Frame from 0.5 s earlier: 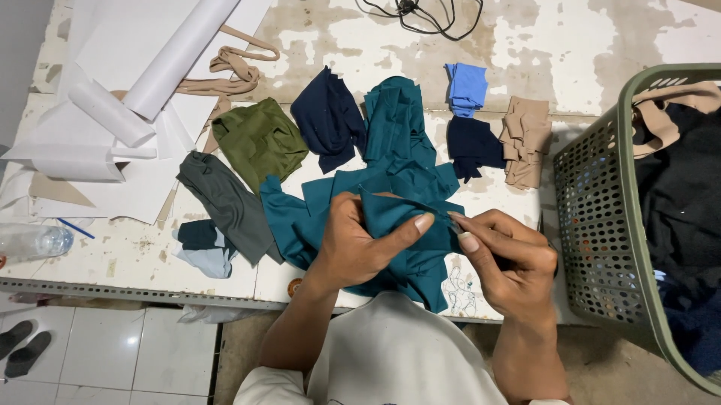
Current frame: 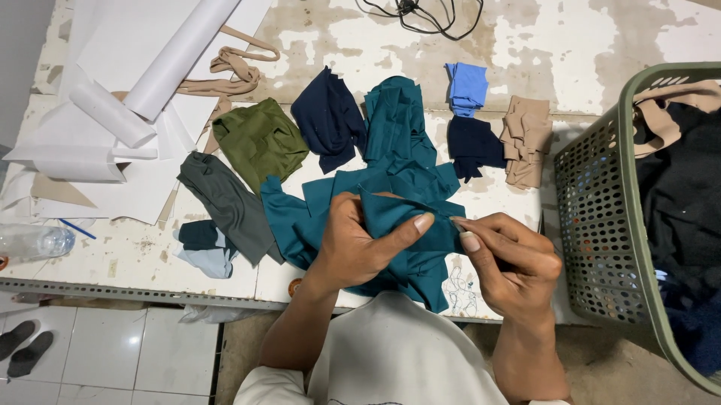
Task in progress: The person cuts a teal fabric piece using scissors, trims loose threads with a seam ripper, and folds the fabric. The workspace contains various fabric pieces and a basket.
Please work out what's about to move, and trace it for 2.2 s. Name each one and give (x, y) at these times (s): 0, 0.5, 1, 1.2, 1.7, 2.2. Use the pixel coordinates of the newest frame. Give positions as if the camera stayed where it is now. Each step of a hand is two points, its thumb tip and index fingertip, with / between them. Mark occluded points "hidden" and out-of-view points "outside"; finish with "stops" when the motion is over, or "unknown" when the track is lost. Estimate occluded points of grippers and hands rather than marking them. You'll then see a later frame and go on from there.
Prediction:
left hand: (425, 218)/(403, 240) (425, 219)/(408, 236) (425, 222)/(413, 231) (424, 224)/(415, 230) (426, 227)/(420, 229) (430, 228)/(425, 226)

